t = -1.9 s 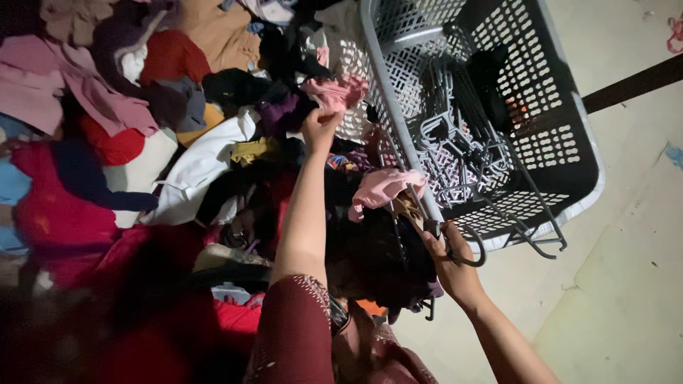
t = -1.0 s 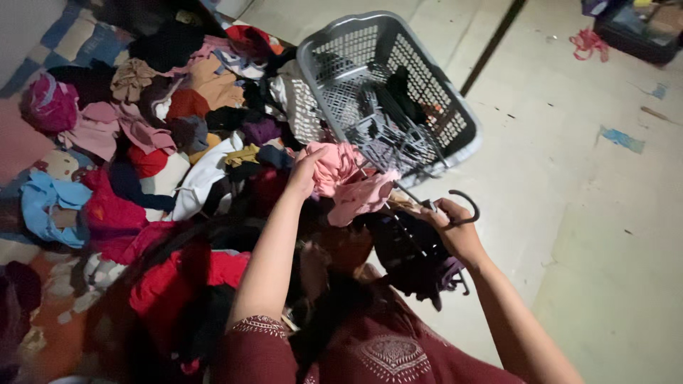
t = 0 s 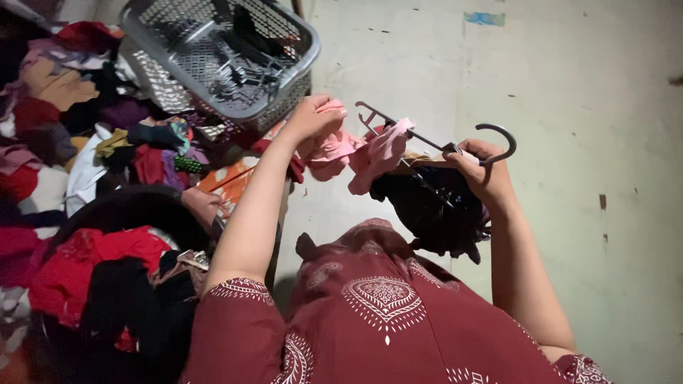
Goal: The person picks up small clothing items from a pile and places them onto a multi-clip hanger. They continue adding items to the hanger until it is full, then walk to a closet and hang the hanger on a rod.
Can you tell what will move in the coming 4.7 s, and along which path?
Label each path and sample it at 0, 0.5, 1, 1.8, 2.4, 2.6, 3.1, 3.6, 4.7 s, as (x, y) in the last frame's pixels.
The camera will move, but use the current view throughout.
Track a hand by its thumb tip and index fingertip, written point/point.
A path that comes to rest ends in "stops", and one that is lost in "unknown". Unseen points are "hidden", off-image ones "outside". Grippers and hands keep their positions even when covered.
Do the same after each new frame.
gray hanger loaded with small garments: (424, 183) (457, 200) (451, 182) (404, 173) (411, 170) (413, 166) (426, 162) (429, 163) (361, 159)
salmon pink underwear: (331, 149) (373, 139) (384, 115) (424, 110) (402, 135) (407, 135) (411, 129) (408, 131) (307, 151)
left hand: (339, 112)/(335, 115) (371, 114)/(369, 112) (387, 77)/(392, 66) (413, 69)/(424, 73) (399, 132)/(400, 110) (398, 145)/(399, 112) (405, 168)/(405, 138) (369, 139)/(383, 137) (297, 121)/(297, 114)
right hand: (448, 156)/(451, 162) (484, 171)/(486, 177) (477, 158)/(487, 166) (406, 147)/(431, 120) (423, 129)/(433, 123) (430, 127)/(440, 120) (440, 127)/(450, 120) (454, 127)/(463, 122) (362, 124)/(373, 133)

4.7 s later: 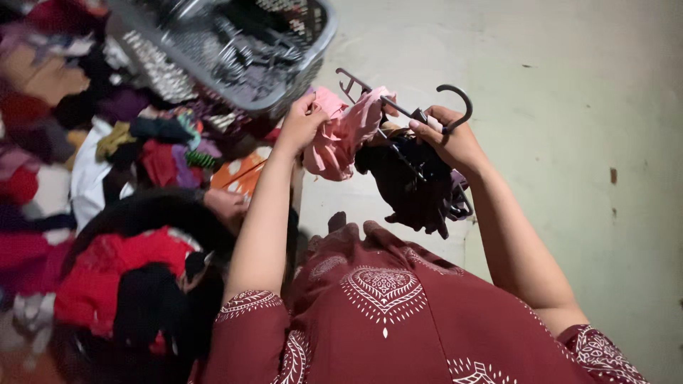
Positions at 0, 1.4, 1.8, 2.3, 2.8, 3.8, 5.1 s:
gray hanger loaded with small garments: (408, 160) (388, 90) (467, 61) (574, 5) outside outside outside
salmon pink underwear: (329, 141) (232, 135) (232, 135) hidden hidden hidden hidden
left hand: (326, 114)/(325, 105) (343, 60)/(344, 46) (444, 31)/(450, 12) outside outside outside outside
right hand: (410, 123)/(420, 131) (391, 66)/(400, 61) (483, 24)/(487, 27) outside outside outside outside

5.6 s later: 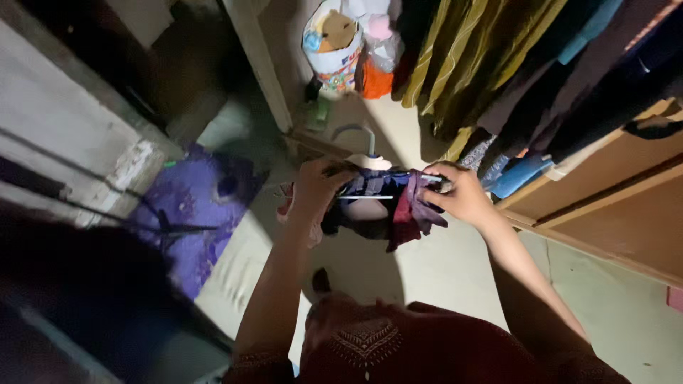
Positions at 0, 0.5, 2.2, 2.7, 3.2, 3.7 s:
gray hanger loaded with small garments: (368, 199) (353, 102) hidden hidden outside outside
left hand: (353, 169)/(347, 164) (345, 55)/(345, 57) unknown
right hand: (424, 192)/(427, 173) (409, 98)/(419, 103) unknown

